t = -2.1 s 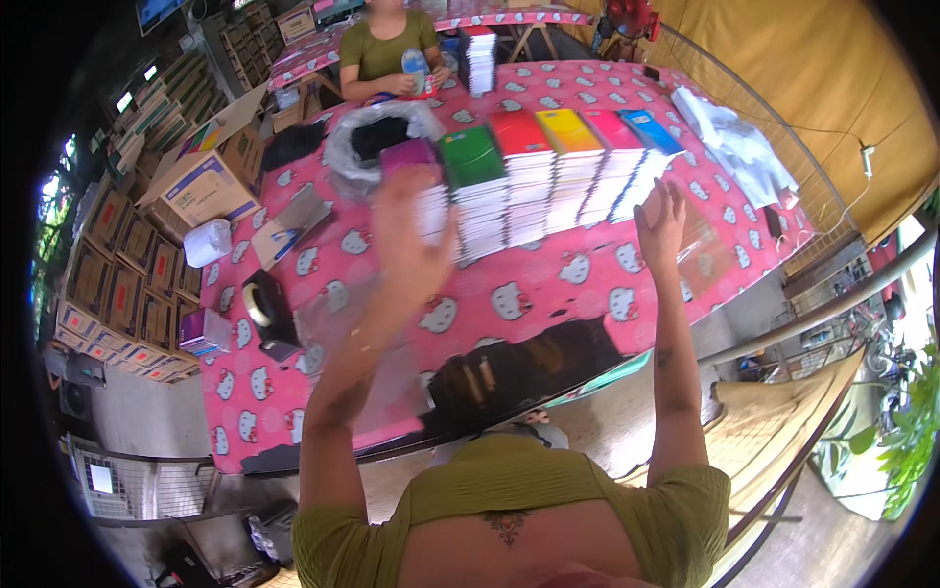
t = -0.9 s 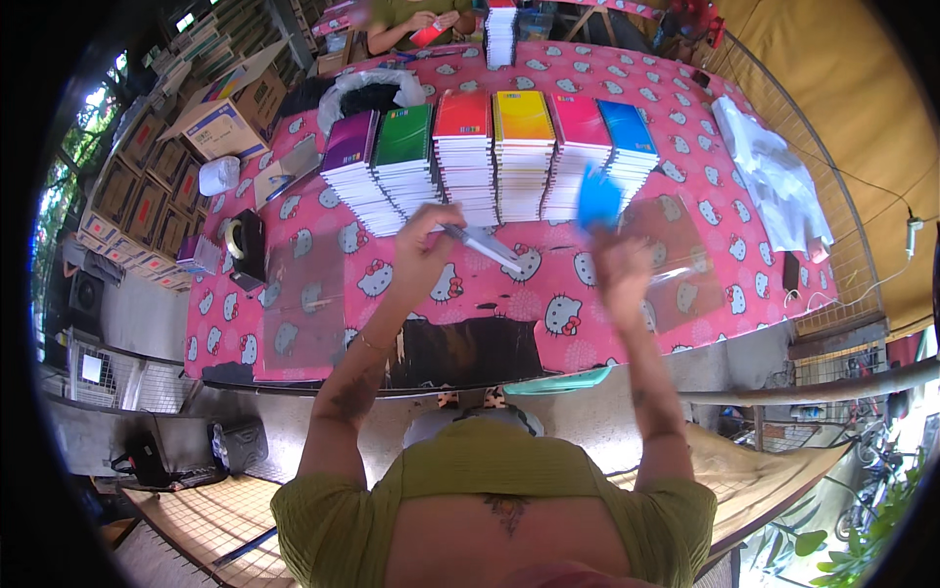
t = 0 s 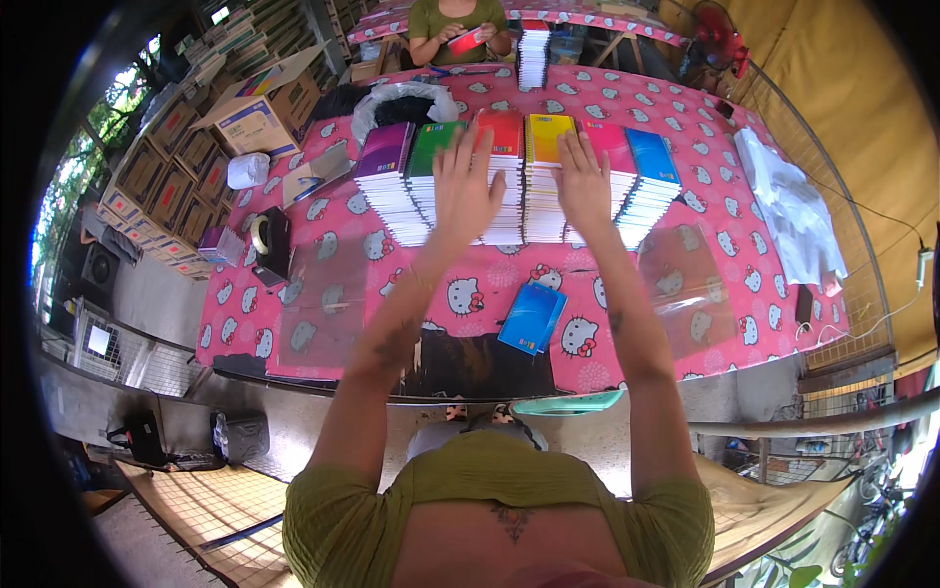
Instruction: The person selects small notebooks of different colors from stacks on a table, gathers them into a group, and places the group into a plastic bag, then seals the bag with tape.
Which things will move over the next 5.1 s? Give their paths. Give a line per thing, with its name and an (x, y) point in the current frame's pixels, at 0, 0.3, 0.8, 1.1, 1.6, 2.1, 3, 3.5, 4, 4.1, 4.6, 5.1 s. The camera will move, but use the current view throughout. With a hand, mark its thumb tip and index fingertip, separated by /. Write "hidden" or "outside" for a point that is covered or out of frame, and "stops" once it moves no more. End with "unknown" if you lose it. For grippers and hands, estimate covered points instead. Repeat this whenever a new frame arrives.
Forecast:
yellow notebook: (548, 138) (532, 268) (551, 333) (551, 333) hidden hidden hidden hidden hidden hidden hidden hidden
red notebook: (499, 134) (492, 146) (518, 327) (518, 327) hidden hidden hidden hidden hidden hidden hidden hidden
pink notebook: (609, 146) (609, 146) (607, 146) (536, 307) (539, 299) (539, 299) hidden hidden hidden hidden hidden hidden
green notebook: (432, 147) (432, 147) (442, 144) (455, 176) (508, 335) (508, 335) (508, 335) (508, 335) (508, 335) (508, 335) (495, 376) hidden
purple notebook: (383, 150) (383, 150) (383, 150) (383, 150) (383, 150) (378, 153) (424, 318) (430, 313) (541, 319) (539, 320) hidden hidden
purple notebook: hidden hidden hidden hidden hidden hidden (402, 278) (382, 268) (514, 320) (512, 322) (510, 324) hidden
left hand: (497, 179)/(490, 149) (480, 192)/(487, 166) (472, 217)/(462, 173) (433, 236)/(438, 207) (533, 271)/(524, 266) (412, 184)/(418, 163) (456, 298)/(459, 283) (383, 263)/(372, 248) (501, 307)/(490, 298) (504, 306)/(496, 299) (486, 352)/(496, 318) (490, 346)/(468, 293)
right hand: (552, 173)/(554, 143) (540, 306)/(530, 284) (605, 186)/(606, 154) (548, 325)/(539, 307) (512, 172)/(512, 147) (508, 198)/(489, 174) (546, 316)/(554, 298) (432, 337)/(422, 321) (561, 325)/(562, 310) (554, 313)/(557, 308) (520, 311)/(510, 314) (482, 342)/(514, 289)

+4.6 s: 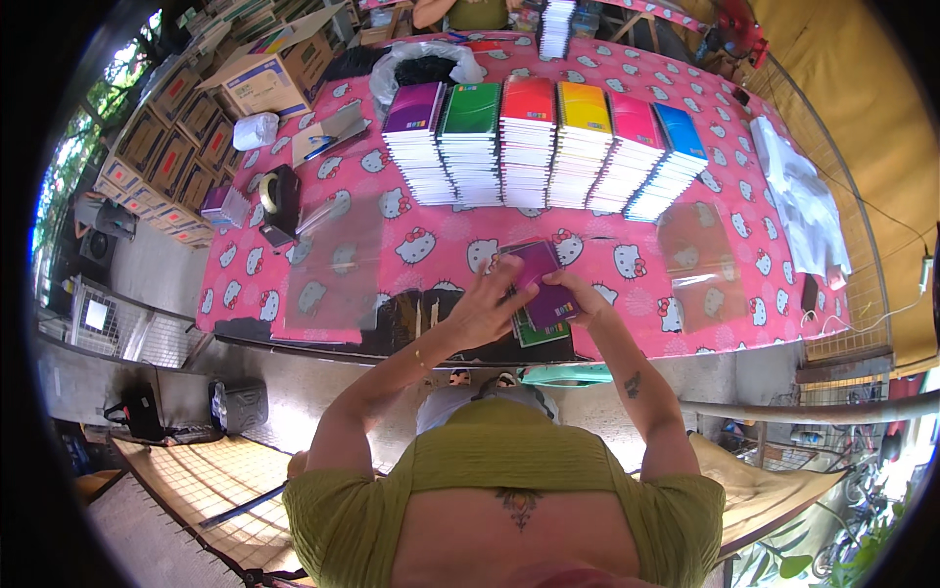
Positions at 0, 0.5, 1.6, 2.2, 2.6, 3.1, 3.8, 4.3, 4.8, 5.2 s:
bundle of assorted notebooks: hidden (513, 282) (527, 284) (332, 266) (348, 260) stops
clear plastic bag: (332, 266) (332, 266) (332, 266) (332, 266) (332, 266) (332, 266) (330, 264) (323, 253) (323, 242) (334, 234)
left hand: (509, 313)/(526, 277) (514, 307)/(495, 251) (538, 317)/(529, 248) (327, 252)/(322, 255) (341, 245)/(345, 255) (333, 244)/(331, 255) (326, 302)/(322, 293) (321, 292)/(321, 285) (319, 233)/(321, 233) (363, 212)/(363, 209)
right hand: (548, 272)/(536, 275) (507, 302)/(542, 251) (509, 308)/(518, 270) (393, 286)/(391, 246) (395, 295)/(396, 247) (374, 256)/(393, 249) (381, 302)/(383, 293) (379, 293)/(377, 286) (331, 291)/(332, 261) (330, 290)/(331, 261)

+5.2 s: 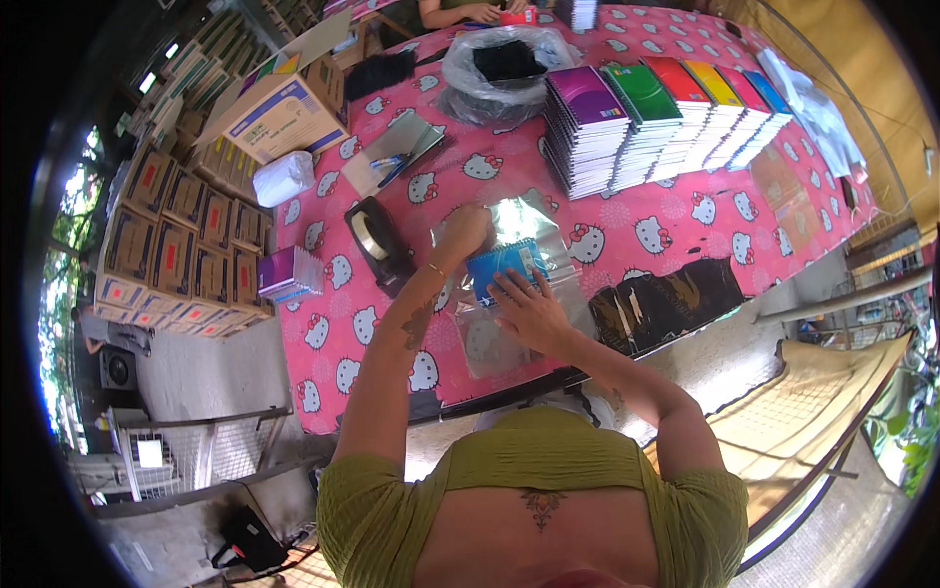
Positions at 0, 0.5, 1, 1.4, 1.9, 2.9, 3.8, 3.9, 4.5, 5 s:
clear plastic bag: (502, 254) (504, 257) (509, 272) (504, 278) (509, 276) (511, 275) (511, 274) (511, 274) (515, 285) (512, 302)
left hand: (488, 224)/(485, 221) (494, 240)/(492, 229) (513, 276)/(513, 267) (513, 285)/(510, 269) (454, 311)/(437, 292) (387, 286)/(392, 287) (506, 276)/(483, 289) (506, 283)/(484, 290) (456, 279)/(453, 265) (389, 280)/(393, 279)
right hand: (502, 321)/(494, 288) (500, 321)/(494, 288) (502, 318)/(495, 288) (524, 293)/(513, 262) (529, 293)/(521, 269) (528, 296)/(522, 276) (524, 297)/(519, 274) (521, 290)/(516, 268) (537, 224)/(528, 223) (508, 276)/(497, 257)

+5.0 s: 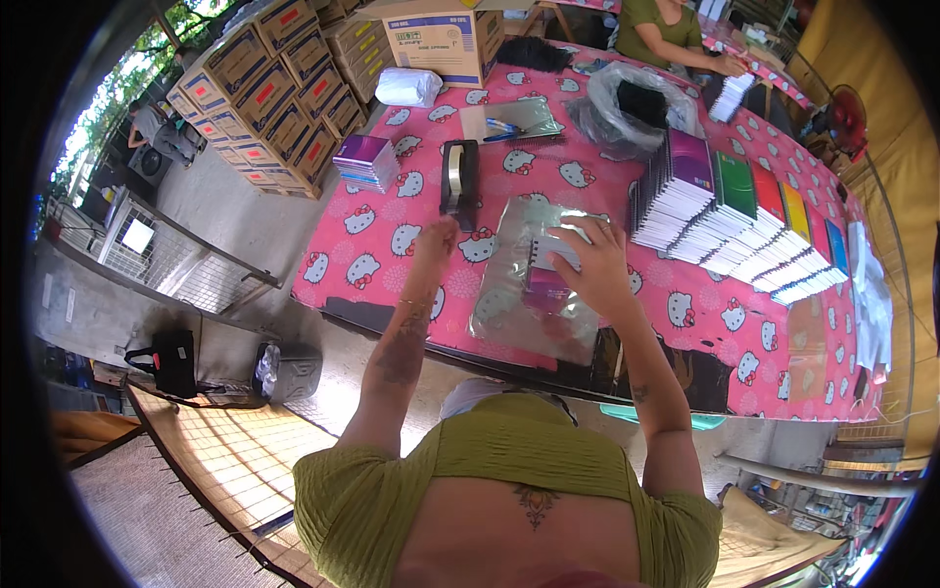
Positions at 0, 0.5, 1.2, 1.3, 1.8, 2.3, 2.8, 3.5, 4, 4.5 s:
left hand: (451, 215)/(454, 217) (535, 236)/(544, 225) (567, 250)/(576, 239) (573, 246)/(578, 211) (550, 254)/(556, 236) (555, 251)/(556, 242) (502, 205)/(488, 197) (493, 227)/(489, 223) (562, 233)/(553, 234) (571, 274)/(563, 237)
right hand: (555, 259)/(556, 238) (533, 266)/(541, 240) (560, 296)/(558, 268) (557, 294)/(555, 268) (567, 260)/(569, 240) (564, 265)/(571, 237) (568, 256)/(590, 235) (567, 257)/(587, 237) (573, 256)/(593, 239) (572, 284)/(538, 279)

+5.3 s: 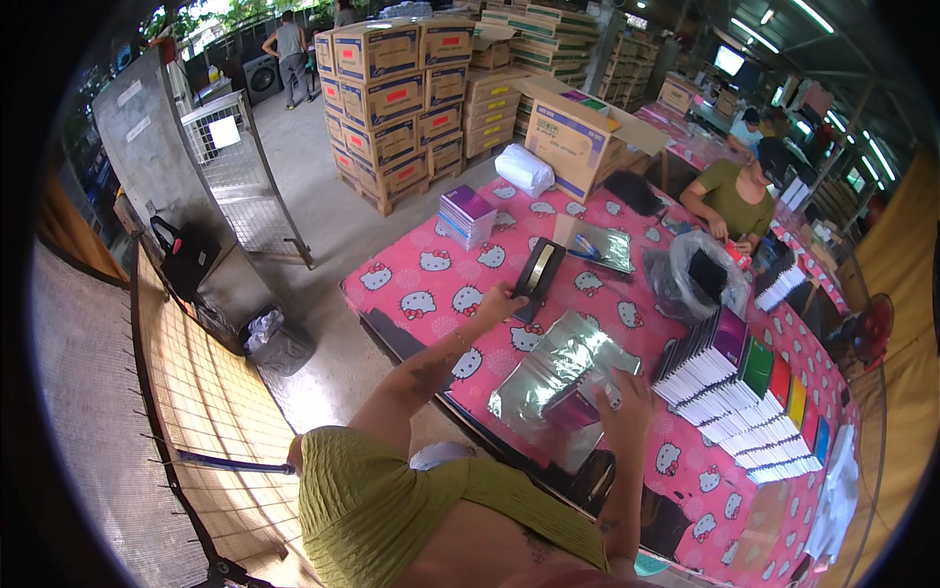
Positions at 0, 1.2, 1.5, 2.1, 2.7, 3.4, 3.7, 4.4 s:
clear plastic bag: (577, 401) (593, 399) (591, 396) (596, 397) (592, 400) (587, 401) (592, 401) (583, 399)
left hand: (525, 298)/(517, 290) (537, 324)/(540, 321) (586, 364)/(597, 359) (597, 371)/(601, 368) (612, 386)/(627, 354) (580, 398)/(591, 387) (596, 391)/(600, 379) (515, 296)/(514, 295)
right hand: (612, 386)/(618, 372) (582, 392)/(595, 375) (579, 386)/(591, 371) (639, 397)/(659, 384) (582, 416)/(596, 394) (587, 413)/(608, 387) (603, 400)/(623, 384) (604, 392)/(615, 382)

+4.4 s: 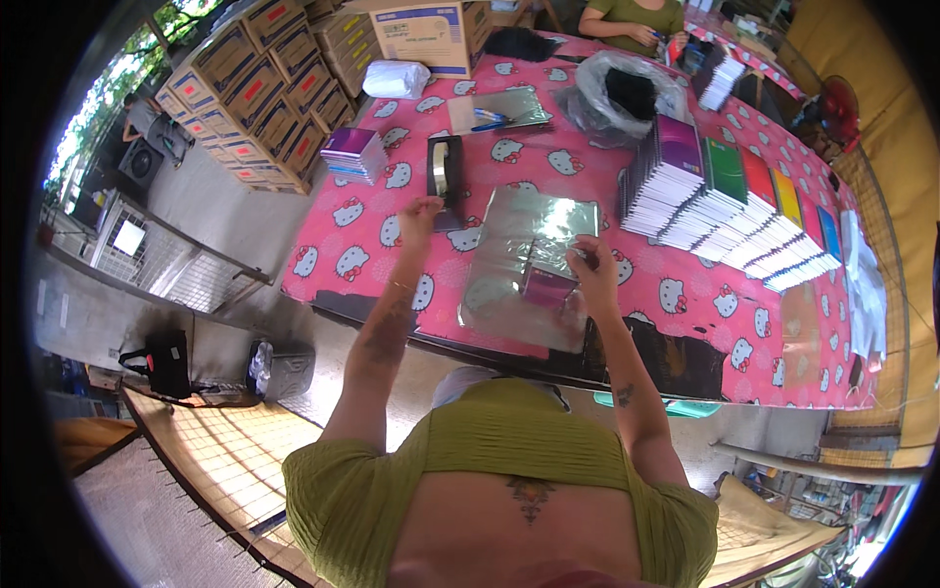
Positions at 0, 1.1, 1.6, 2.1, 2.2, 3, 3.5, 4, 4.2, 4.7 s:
bundle of assorted notebooks: (551, 273) (552, 265) (340, 122) (347, 139) stops
clear plastic bag: (551, 272) (552, 265) (340, 122) (347, 139) stops
blue notebook: (830, 234) (830, 234) (830, 234) (830, 234) (830, 234) (830, 234) (837, 238) (839, 265) (729, 333) (738, 336)
left hand: (435, 202)/(435, 201) (529, 257)/(537, 233) (334, 121)/(334, 138) (397, 144)/(390, 126) (392, 150)/(394, 134) (486, 95)/(477, 62) (826, 263)/(839, 249) (811, 298)/(826, 293) (711, 359)/(723, 346) (803, 230)/(806, 222)
right hand: (568, 255)/(575, 240) (561, 281)/(587, 244) (574, 271)/(583, 252) (599, 315)/(605, 304) (597, 312)/(602, 300) (738, 322)/(758, 309) (827, 258)/(836, 245) (826, 299)/(836, 281) (768, 334)/(779, 316) (805, 245)/(815, 221)

